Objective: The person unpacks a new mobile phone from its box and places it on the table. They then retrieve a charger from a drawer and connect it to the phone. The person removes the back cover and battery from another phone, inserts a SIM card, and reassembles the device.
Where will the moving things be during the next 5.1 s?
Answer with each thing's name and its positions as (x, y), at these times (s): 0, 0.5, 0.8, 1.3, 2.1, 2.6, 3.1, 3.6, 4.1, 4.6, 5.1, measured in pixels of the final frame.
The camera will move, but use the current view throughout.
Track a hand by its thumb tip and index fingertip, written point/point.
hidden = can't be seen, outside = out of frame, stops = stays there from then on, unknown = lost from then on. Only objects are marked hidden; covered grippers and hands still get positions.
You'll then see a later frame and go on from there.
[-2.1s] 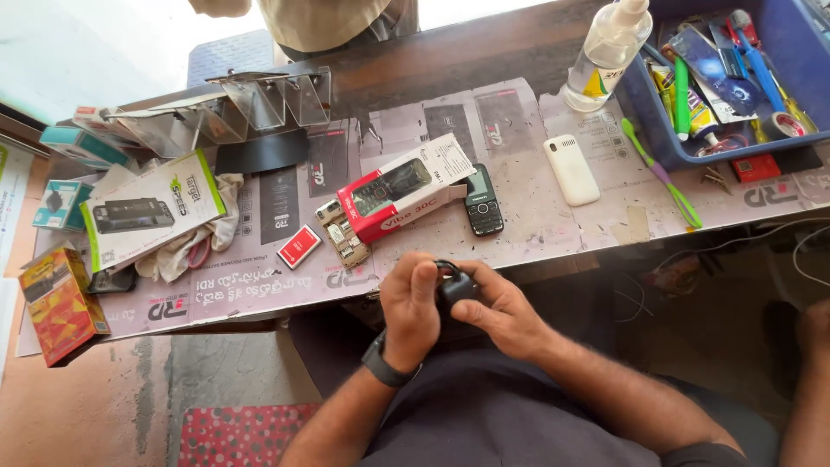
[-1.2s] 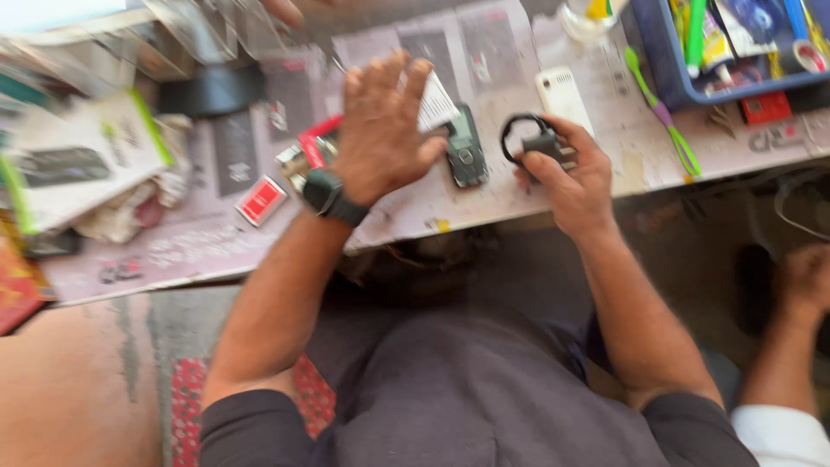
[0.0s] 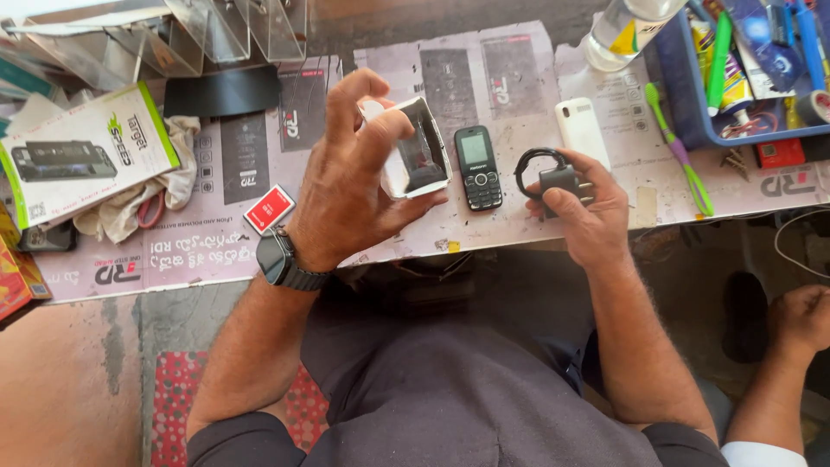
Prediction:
black charger with coiled cable: (552, 179) (554, 180) (552, 182) (530, 176) (540, 191) (536, 190) (531, 189) (526, 187) (526, 187) (526, 187) (534, 176)
red and white phone box: (409, 149) (407, 151) (419, 156) (409, 154) (419, 158) (404, 146) (398, 141) (409, 147) (409, 149) (430, 159) (428, 152)
clear plastic packaging tray: (421, 145) (403, 151) (429, 149) (408, 135) (424, 138) (412, 119) (414, 117) (432, 125) (429, 109) (430, 120) (425, 113)
left hand: (443, 199)/(409, 129) (412, 172)/(405, 122) (450, 190)/(421, 110) (433, 184)/(378, 122) (438, 186)/(385, 99) (438, 169)/(390, 87) (437, 171)/(378, 92) (444, 168)/(388, 93) (449, 170)/(393, 84) (441, 142)/(415, 78) (440, 150)/(405, 79)
right hand: (549, 192)/(557, 154) (550, 191)/(558, 153) (547, 190)/(549, 153) (529, 170)/(547, 152) (539, 178)/(563, 160) (408, 123)/(415, 99) (413, 140)/(444, 121) (451, 101)/(445, 116) (445, 95)/(441, 108) (465, 112)/(457, 103) (555, 203)/(512, 141)

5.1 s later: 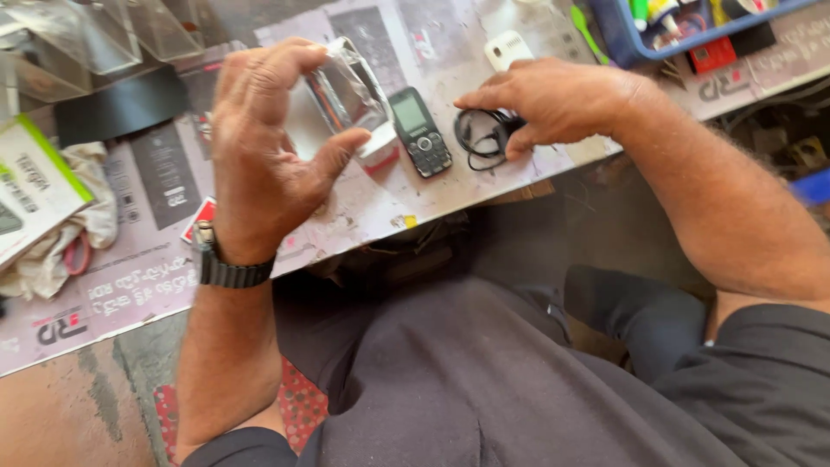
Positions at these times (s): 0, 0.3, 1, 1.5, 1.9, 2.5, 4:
black charger with coiled cable: (490, 132) (496, 137) (499, 172) (469, 77) (443, 44) (424, 76) (401, 69)
red and white phone box: (366, 135) (376, 156) stops
clear plastic packaging tray: (348, 93) (353, 97) (351, 97) (351, 98) (346, 102) (346, 98) (367, 81)
left hand: (376, 132)/(313, 56) (382, 139)/(323, 57) (369, 135)/(314, 67) (368, 141)/(321, 82) (366, 146)/(314, 86) (371, 138)/(317, 83) (382, 139)/(334, 81)
right hand: (517, 157)/(459, 98) (515, 160)/(475, 109) (528, 178)/(491, 150) (493, 110)/(475, 3) (449, 37)/outside (444, 72)/(401, 23) (397, 84)/(388, 31)

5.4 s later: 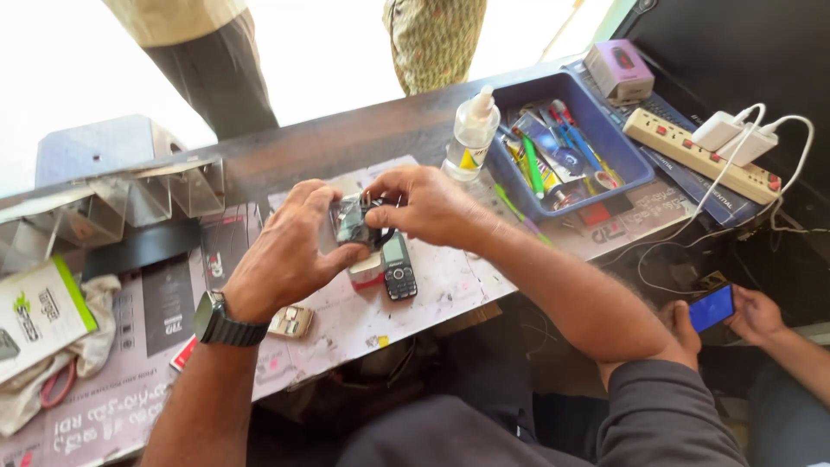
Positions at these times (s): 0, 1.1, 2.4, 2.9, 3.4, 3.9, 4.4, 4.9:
red and white phone box: (366, 266) (367, 254) (340, 239) (345, 233) (347, 227) (357, 223) (358, 222) (351, 217)
left hand: (368, 248)/(341, 188) (365, 245)/(356, 197) (318, 215)/(297, 171) (347, 233)/(337, 193) (360, 231)/(346, 178) (359, 241)/(356, 184) (348, 241)/(355, 187) (378, 230)/(359, 191)
right hand: (371, 213)/(370, 188) (378, 220)/(384, 205) (362, 215)/(359, 193) (364, 212)/(361, 186) (360, 226)/(353, 203) (372, 243)/(374, 196) (374, 241)/(379, 192) (380, 226)/(373, 191)

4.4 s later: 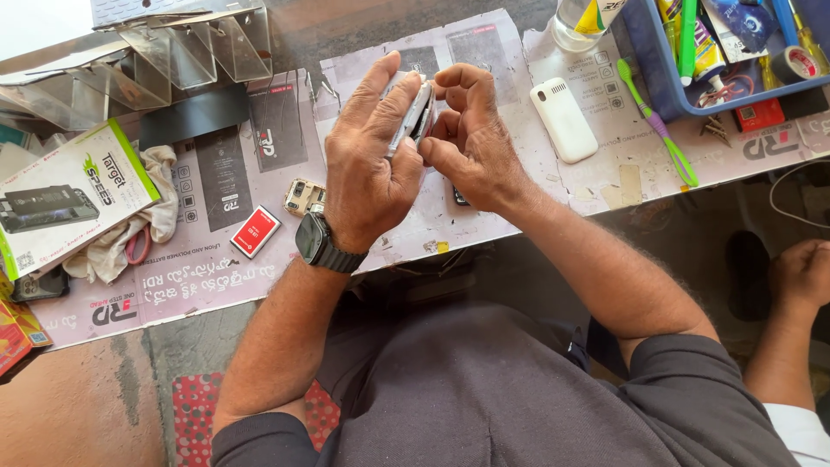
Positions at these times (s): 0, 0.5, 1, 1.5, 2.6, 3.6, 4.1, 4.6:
red and white phone box: (412, 122) (404, 116) (429, 138) (618, 147) hidden hidden hidden hidden
left hand: (398, 145)/(412, 74) (435, 135)/(417, 80) (424, 183)/(403, 79) (463, 244)/(420, 166) (441, 255)/(425, 260) (448, 254)/(434, 256) (453, 253)/(438, 258) (452, 249)/(439, 251)
right hand: (428, 149)/(441, 84) (437, 129)/(433, 82) (445, 128)/(438, 77) (744, 126)/(727, 87) (826, 254)/(824, 260) outside outside (799, 167)/outside

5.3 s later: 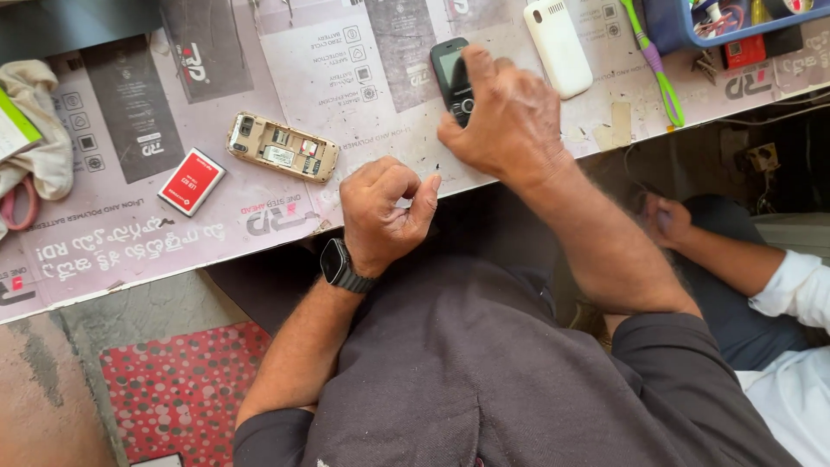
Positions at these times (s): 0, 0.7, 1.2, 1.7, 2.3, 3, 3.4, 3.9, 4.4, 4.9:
black keypad phone: (456, 80) (436, 82) (406, 72) (425, 90) (449, 90) (442, 143) stops
left hand: (435, 180)/(411, 200) (452, 187)/(406, 122) (528, 92)/(534, 74) (417, 153)/(395, 172) (434, 162)/(410, 174) (394, 134)/(377, 156) (293, 115)/(354, 67) outside (455, 207)/(410, 136) (443, 163)/(385, 105)
right hand: (445, 116)/(473, 50) (441, 114)/(436, 63) (439, 113)/(443, 65) (427, 117)/(441, 61) (438, 100)/(493, 24) outside outside outside outside outside

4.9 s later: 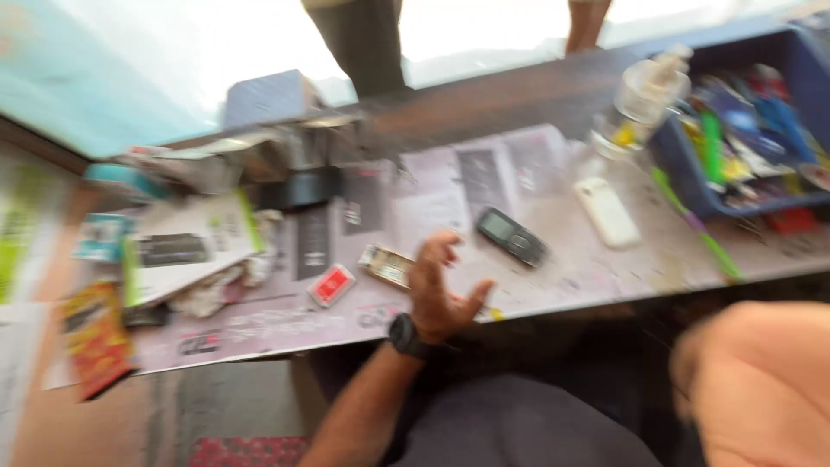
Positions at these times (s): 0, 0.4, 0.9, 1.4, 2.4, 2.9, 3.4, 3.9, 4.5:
black keypad phone: (510, 237) (510, 237) (479, 233) (466, 262) (497, 244) stops
red phone battery: (331, 285) (331, 285) (331, 285) (331, 285) (285, 273) (298, 262) (277, 274) stops
gold phone without back cover: (388, 267) (388, 267) (388, 267) (388, 267) (346, 251) (325, 253) stops
left hand: (494, 279)/(457, 237) (466, 276)/(426, 226) (439, 263)/(423, 247) (277, 330)/(255, 328) (283, 270)/(277, 273) (321, 259)/(297, 247) (394, 219)/(385, 175) (483, 249)/(458, 198) (483, 268)/(495, 218)
right hand: (739, 207)/(765, 84) (666, 229)/(635, 111) (471, 253)/(481, 224) (470, 271)/(480, 249) (354, 278)/(358, 235) (428, 230)/(444, 201) (550, 117)/(473, 131) (449, 167)/(459, 159) (446, 175)/(457, 166)

